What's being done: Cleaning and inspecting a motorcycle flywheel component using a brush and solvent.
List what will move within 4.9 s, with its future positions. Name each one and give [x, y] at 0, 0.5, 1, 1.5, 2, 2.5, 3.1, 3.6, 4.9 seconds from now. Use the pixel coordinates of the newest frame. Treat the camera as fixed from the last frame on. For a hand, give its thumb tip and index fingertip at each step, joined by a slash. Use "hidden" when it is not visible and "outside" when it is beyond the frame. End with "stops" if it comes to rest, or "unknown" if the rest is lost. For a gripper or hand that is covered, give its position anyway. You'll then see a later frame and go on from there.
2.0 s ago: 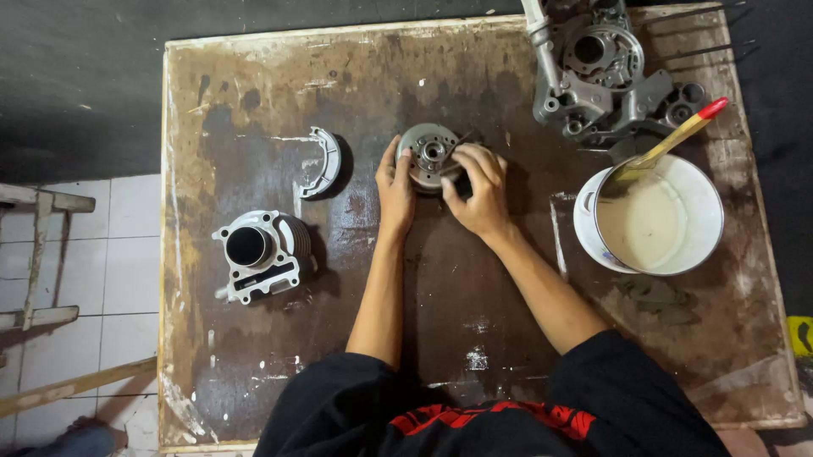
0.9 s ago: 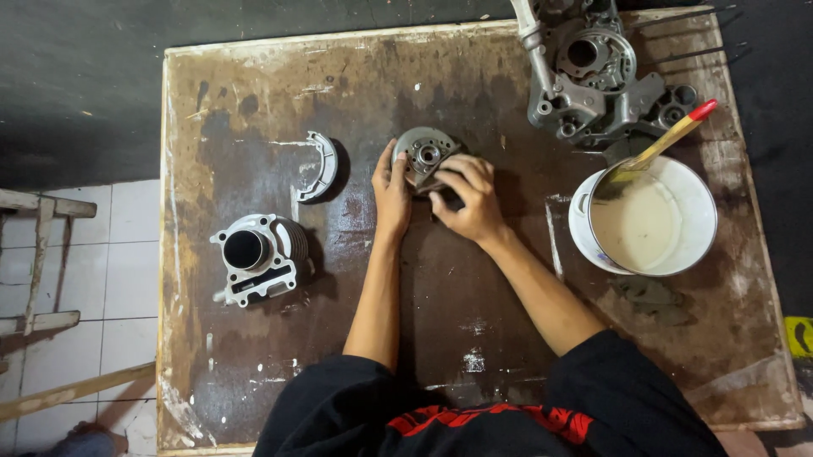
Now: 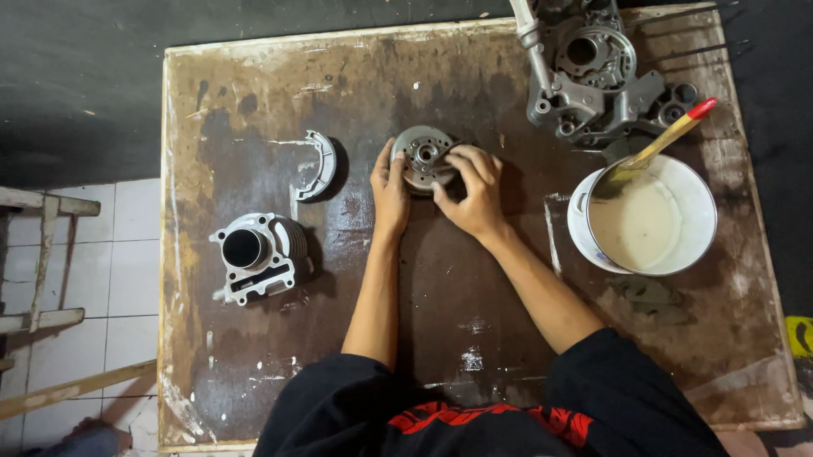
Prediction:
round metal flywheel: [423, 159] [423, 158] [422, 157] [424, 158] [424, 157] [425, 158] [424, 158] [430, 156] [440, 165]
small dark piece of sandpaper: [446, 161] [431, 175] [445, 156] [441, 163] [438, 166] [431, 180] [444, 157] [426, 161] [453, 150]
left hand: [399, 154]/[396, 137] [399, 153]/[395, 136] [399, 153]/[396, 136] [399, 153]/[395, 137] [399, 153]/[396, 136] [401, 153]/[396, 137] [400, 153]/[398, 137] [396, 159]/[402, 131] [422, 163]/[431, 165]
right hand: [438, 184]/[447, 159] [427, 198]/[433, 176] [432, 191]/[444, 161] [433, 191]/[449, 159] [437, 183]/[445, 164] [433, 194]/[439, 173] [440, 180]/[447, 162] [425, 206]/[426, 167] [429, 197]/[454, 145]

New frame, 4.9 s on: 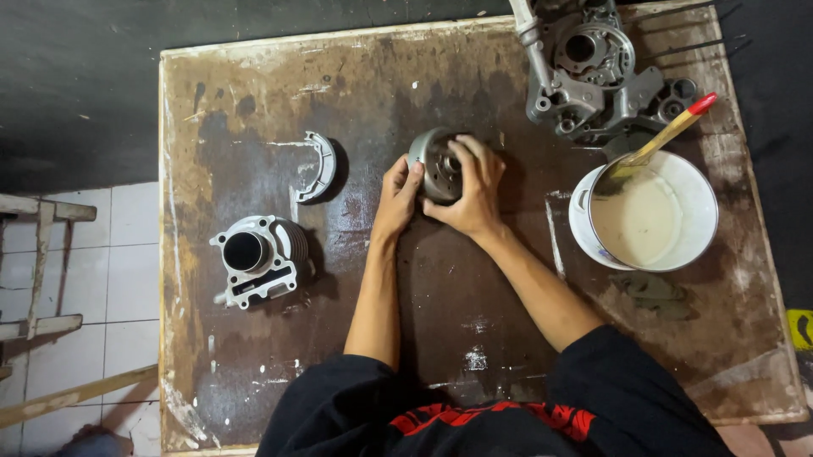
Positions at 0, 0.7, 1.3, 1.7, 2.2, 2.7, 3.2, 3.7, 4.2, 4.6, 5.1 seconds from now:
small dark piece of sandpaper: [451, 150] [447, 150] [437, 159] [440, 155] [448, 156] [434, 154] [441, 156] [431, 155] [437, 163] [437, 174] [440, 181]
left hand: [419, 163]/[429, 166] [417, 162]/[430, 156] [414, 164]/[428, 153] [413, 163]/[425, 150] [413, 162]/[424, 150] [412, 165]/[424, 151] [412, 166]/[423, 152] [406, 159]/[421, 158] [404, 158]/[420, 158] [401, 154]/[419, 154] [395, 154]/[415, 158]
right hand: [428, 197]/[451, 145] [427, 196]/[448, 147] [425, 198]/[438, 157] [424, 198]/[441, 153] [428, 198]/[452, 151] [425, 199]/[437, 152] [425, 198]/[442, 152] [423, 197]/[429, 160] [425, 197]/[431, 168] [425, 193]/[436, 169] [426, 195]/[444, 167]

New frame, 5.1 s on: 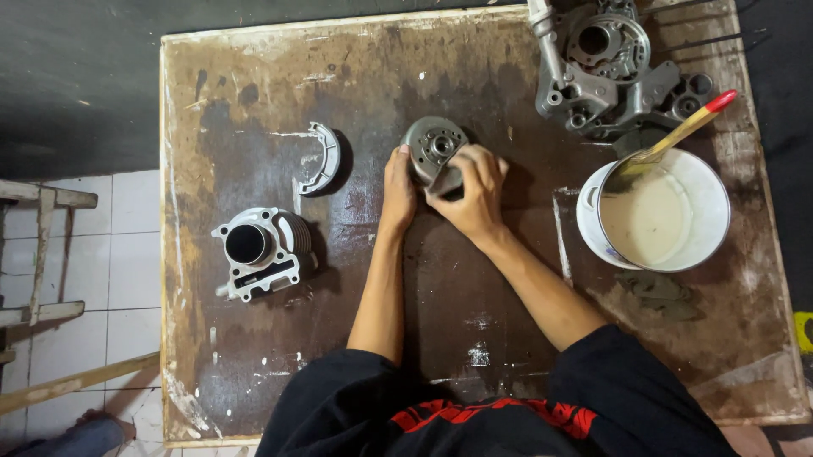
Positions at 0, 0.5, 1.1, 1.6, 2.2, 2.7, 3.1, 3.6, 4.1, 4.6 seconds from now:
small dark piece of sandpaper: [446, 176] [450, 166] [451, 157] [448, 172] [454, 162] [459, 165] [456, 158] [459, 152] [448, 176] [461, 155]
right hand: [431, 190]/[450, 162] [431, 186]/[454, 153] [451, 183]/[457, 163] [444, 194]/[452, 172] [449, 177]/[456, 165] [455, 181]/[463, 162] [454, 178]/[456, 170] [442, 191]/[460, 159] [437, 203]/[449, 177] [441, 191]/[461, 158]

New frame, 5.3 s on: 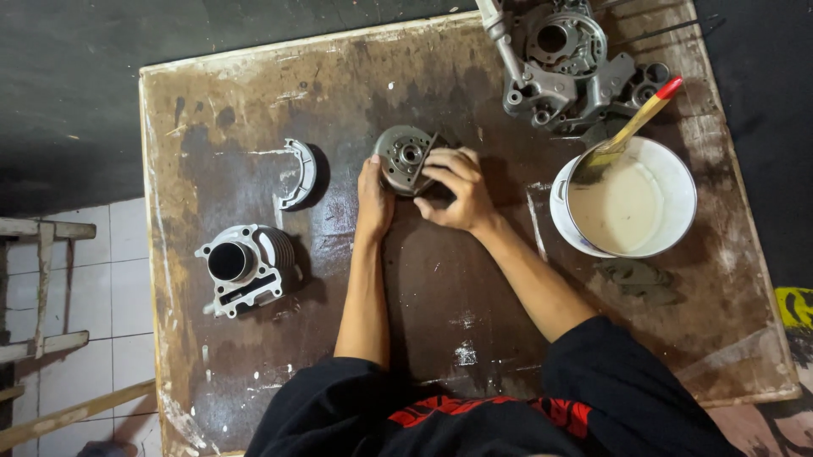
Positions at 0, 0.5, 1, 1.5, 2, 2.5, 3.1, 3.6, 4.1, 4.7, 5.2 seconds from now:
small dark piece of sandpaper: [426, 169] [435, 149] [428, 166] [430, 159] [431, 159] [424, 172] [423, 173] [433, 159] [428, 160] [429, 159] [424, 166]
right hand: [419, 200]/[426, 173] [420, 187]/[434, 157] [420, 193]/[425, 173] [425, 184]/[431, 165] [426, 181]/[432, 163] [420, 200]/[424, 175] [421, 201]/[423, 180] [424, 182]/[436, 157] [421, 188]/[427, 166] [421, 188]/[428, 165] [420, 194]/[424, 176]

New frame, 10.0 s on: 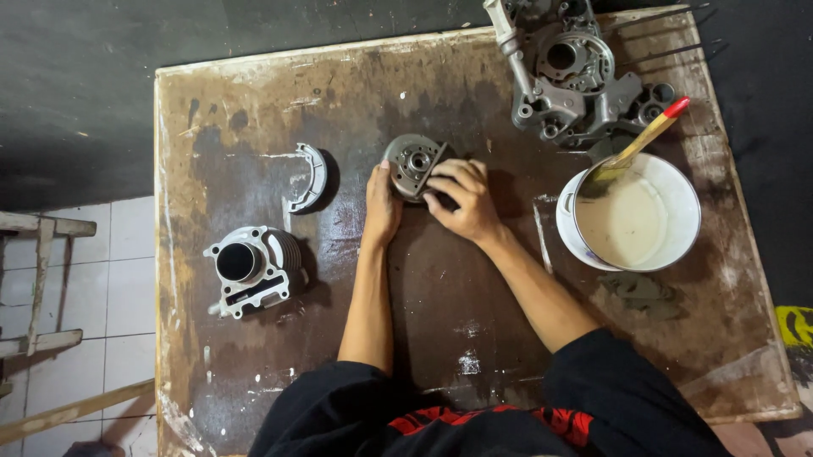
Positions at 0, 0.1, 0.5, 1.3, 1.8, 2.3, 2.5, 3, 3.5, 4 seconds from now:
small dark piece of sandpaper: [432, 171] [444, 158] [433, 168] [438, 159] [439, 160] [431, 171] [433, 169] [443, 159] [441, 161] [437, 168]
right hand: [428, 198]/[431, 183] [434, 185]/[444, 161] [428, 205]/[430, 182] [431, 195]/[439, 169] [429, 195]/[438, 167] [425, 208]/[429, 183] [426, 206]/[431, 184] [440, 193]/[440, 167] [439, 192]/[438, 170] [433, 207]/[431, 181]

